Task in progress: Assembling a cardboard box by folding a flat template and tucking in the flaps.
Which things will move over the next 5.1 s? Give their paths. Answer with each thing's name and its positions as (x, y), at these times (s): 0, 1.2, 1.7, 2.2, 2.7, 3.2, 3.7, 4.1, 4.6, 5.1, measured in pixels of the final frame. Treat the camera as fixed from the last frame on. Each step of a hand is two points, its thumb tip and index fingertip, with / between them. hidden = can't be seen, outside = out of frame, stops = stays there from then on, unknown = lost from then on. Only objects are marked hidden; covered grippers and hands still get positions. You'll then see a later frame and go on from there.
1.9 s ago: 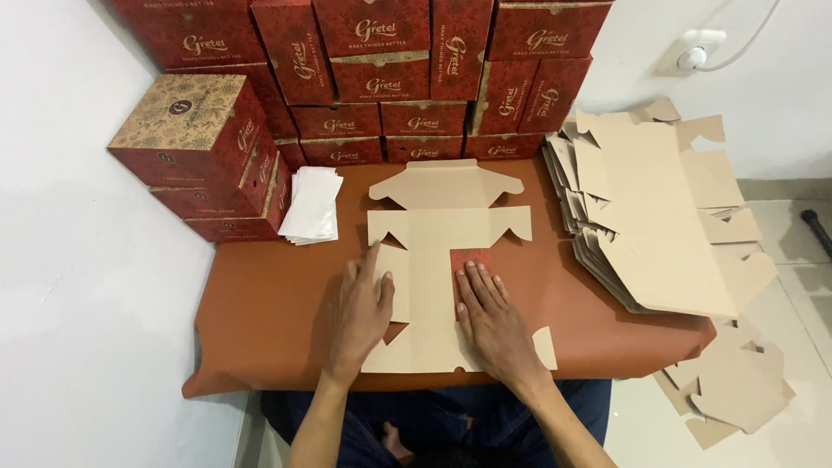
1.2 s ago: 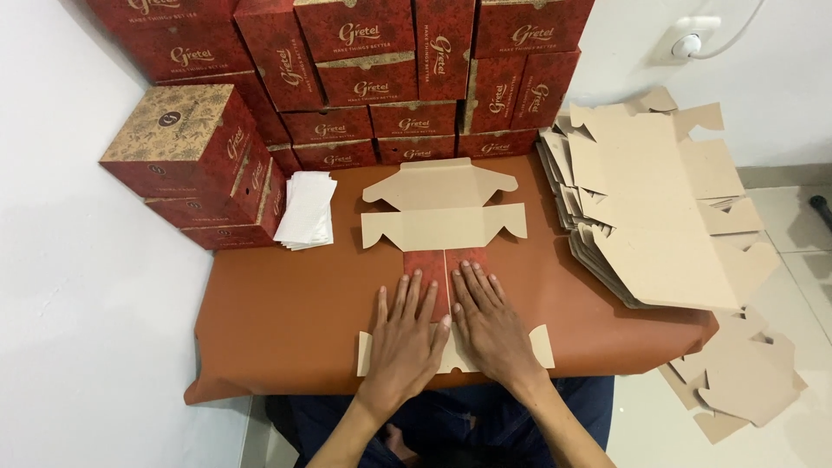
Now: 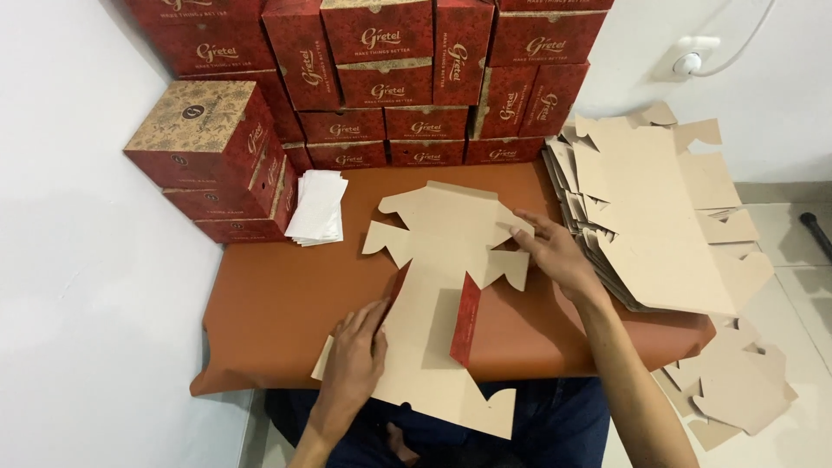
red and tan cardboard box: (435, 292) (486, 240) (469, 239) (474, 234) (473, 232) (474, 232) (472, 231) (467, 230) stops
left hand: (381, 326)/(386, 300) (400, 266)/(417, 230) (404, 299)/(411, 293) (439, 269)/(446, 257) (440, 268)/(448, 255) (445, 276)/(449, 269) (447, 284)/(458, 257) (446, 282)/(454, 254) stops
right hand: (513, 230)/(513, 214) (550, 288)/(552, 260) (469, 263)/(461, 260) (466, 264)/(464, 265) (464, 264)/(460, 264) (542, 314)/(511, 254) (499, 269)/(500, 256) (486, 266)/(487, 262) (479, 265)/(481, 262) (475, 266)/(476, 264)

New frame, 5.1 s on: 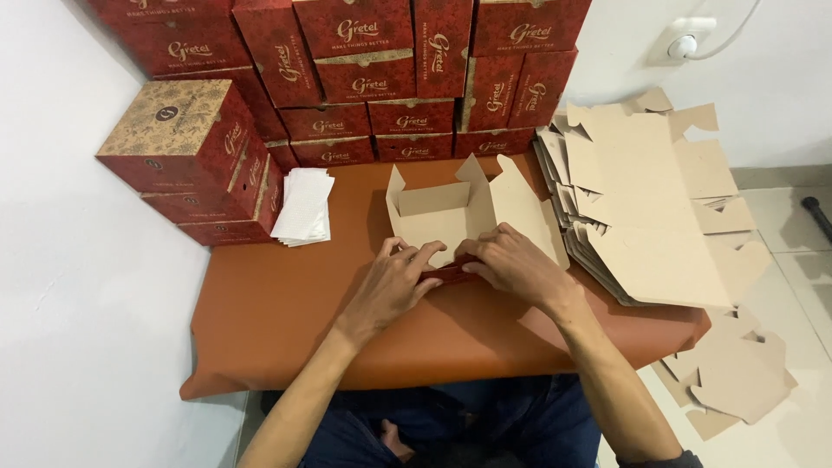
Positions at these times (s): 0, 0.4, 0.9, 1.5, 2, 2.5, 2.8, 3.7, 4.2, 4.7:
red and tan cardboard box: (452, 226) (453, 223) (452, 225) (443, 227) (438, 265) (442, 262) (444, 262) (433, 218) stops
left hand: (433, 281)/(444, 247) (433, 281)/(443, 246) (431, 279)/(439, 251) (451, 295)/(452, 262) (447, 315)/(455, 281) (365, 267)/(391, 253) (411, 320)/(431, 290) (437, 265)/(456, 226) (441, 270)/(459, 202) (442, 270)/(458, 208)
right hand: (462, 265)/(464, 262) (462, 269)/(462, 265) (462, 275)/(464, 268) (456, 277)/(458, 274) (482, 302)/(494, 283) (500, 266)/(493, 238) (491, 230)/(470, 215) (471, 251)/(477, 241) (471, 250)/(480, 243) (461, 256)/(466, 242)

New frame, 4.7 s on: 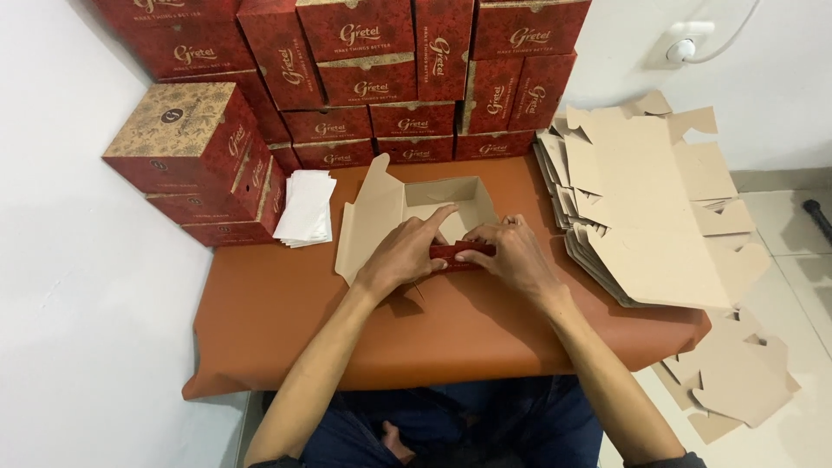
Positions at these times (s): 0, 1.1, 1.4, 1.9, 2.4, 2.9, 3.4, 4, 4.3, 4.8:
red and tan cardboard box: (432, 218) (432, 224) (434, 223) (436, 221) (443, 228) (441, 253) (442, 253) (441, 234) (444, 232) (445, 239)
left hand: (442, 271)/(457, 210) (425, 256)/(423, 241) (436, 259)/(429, 249) (436, 264)/(437, 259) (440, 269)/(438, 276) (387, 255)/(398, 263) (346, 200)/(351, 185) (359, 183)/(352, 156) (376, 210)/(374, 181) (391, 238)/(388, 207)
right hand: (461, 258)/(466, 244) (460, 262)/(464, 246) (460, 263)/(463, 247) (458, 262)/(463, 249) (483, 222)/(483, 211) (481, 249)/(483, 242) (506, 202)/(517, 187) (507, 178)/(516, 141) (499, 203)/(505, 157) (496, 233)/(506, 181)

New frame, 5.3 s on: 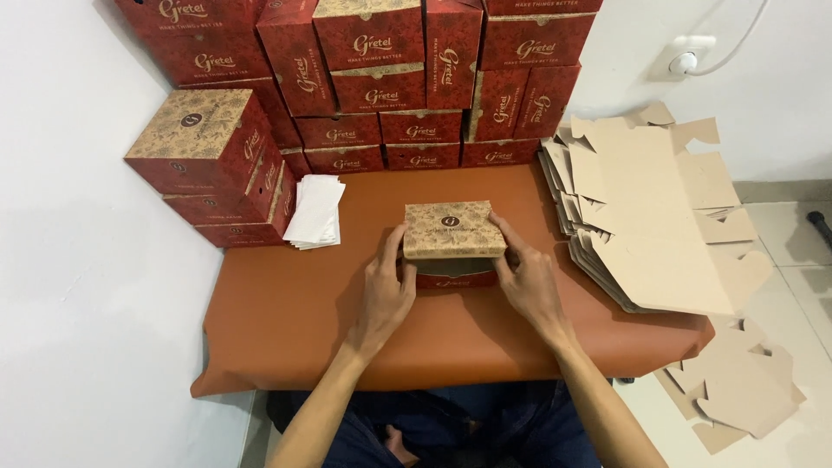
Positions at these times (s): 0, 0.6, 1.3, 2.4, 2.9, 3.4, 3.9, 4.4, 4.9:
red and tan cardboard box: (454, 243) (450, 243) (449, 243) (446, 245) (445, 246) (455, 252) (473, 237) (467, 242) (468, 242)
left hand: (407, 262)/(408, 218) (405, 258)/(411, 235) (406, 263)/(412, 235) (435, 298)/(390, 201) (435, 286)/(398, 214) (431, 276)/(409, 239) (434, 279)/(440, 260) (354, 236)/(345, 220) (306, 237)/(310, 219)
right hand: (499, 259)/(490, 213) (496, 254)/(484, 226) (490, 260)/(480, 230) (447, 267)/(453, 212) (435, 254)/(436, 220) (415, 242)/(405, 228) (442, 147)/(427, 140) (477, 176)/(472, 156) (485, 201)/(482, 190)

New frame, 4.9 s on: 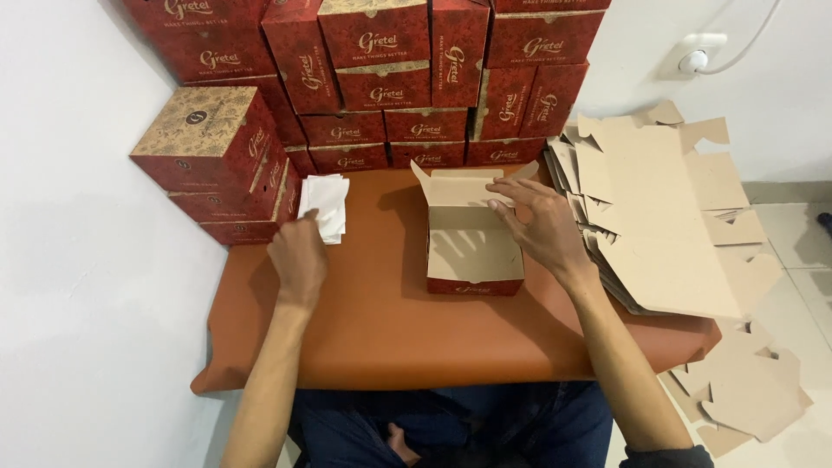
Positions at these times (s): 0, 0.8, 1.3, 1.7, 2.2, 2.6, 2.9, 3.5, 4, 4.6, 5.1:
white paper napkin: (324, 205) (442, 212) (476, 223) (476, 224) (471, 226) (471, 226) (471, 226) (471, 226) hidden hidden hidden
left hand: (310, 236)/(314, 218) (394, 210)/(401, 190) (436, 213)/(443, 198) (434, 218)/(439, 199) (423, 168)/(418, 151) (405, 180)/(400, 151) (415, 219)/(411, 183) (424, 245)/(426, 198) (431, 266)/(432, 221) (426, 255)/(434, 229) (426, 257)/(436, 232)
right hand: (491, 202)/(488, 190) (480, 196)/(480, 164) (514, 210)/(514, 195) (511, 222)/(515, 197) (521, 179)/(523, 168) (538, 187)/(547, 150) (530, 215)/(536, 187) (519, 249)/(527, 193) (518, 258)/(510, 216) (518, 255)/(507, 231) (514, 259)/(507, 234)

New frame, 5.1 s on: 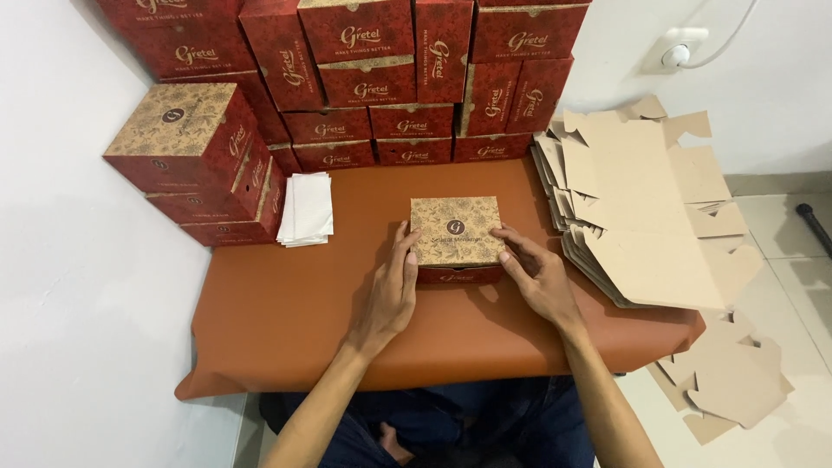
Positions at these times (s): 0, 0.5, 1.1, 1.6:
left hand: (413, 256)/(422, 230) (415, 262)/(422, 233) (443, 273)/(455, 249) (443, 278)/(434, 239)
right hand: (501, 255)/(494, 230) (493, 253)/(491, 231) (482, 260)/(468, 236) (473, 274)/(475, 230)

